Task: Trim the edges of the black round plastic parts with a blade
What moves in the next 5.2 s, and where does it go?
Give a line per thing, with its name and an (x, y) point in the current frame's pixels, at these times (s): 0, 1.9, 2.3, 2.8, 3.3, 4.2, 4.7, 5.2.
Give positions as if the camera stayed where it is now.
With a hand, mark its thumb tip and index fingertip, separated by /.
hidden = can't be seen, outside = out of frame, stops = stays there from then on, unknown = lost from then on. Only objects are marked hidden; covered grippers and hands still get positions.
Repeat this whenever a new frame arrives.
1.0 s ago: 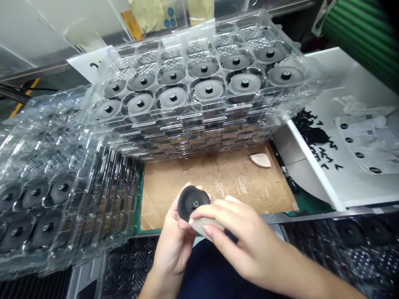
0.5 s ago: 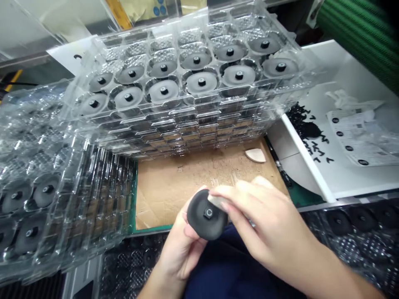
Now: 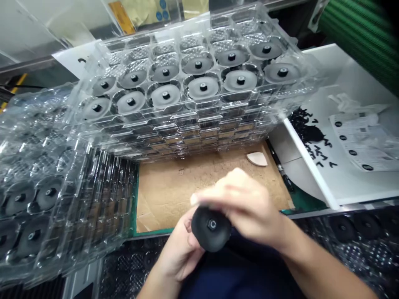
black round plastic part: (211, 226) (213, 218) (197, 200) (194, 218) (200, 212) (192, 200) (184, 198) (182, 193)
off-white wedge-shaped pad: (203, 202) (209, 193) (223, 202) (185, 202) (206, 225) (215, 195) (221, 192) (224, 184)
left hand: (202, 240)/(214, 202) (214, 219)/(208, 191) (188, 205)/(192, 184) (199, 211)/(200, 194) (208, 216)/(204, 195) (185, 205)/(186, 185) (177, 203)/(183, 185) (178, 198)/(178, 181)
right hand: (219, 203)/(200, 205) (224, 195)/(205, 201) (221, 201)/(214, 197) (202, 208)/(186, 199) (203, 221)/(189, 220) (219, 194)/(209, 191) (223, 197)/(219, 188) (223, 179)/(220, 175)

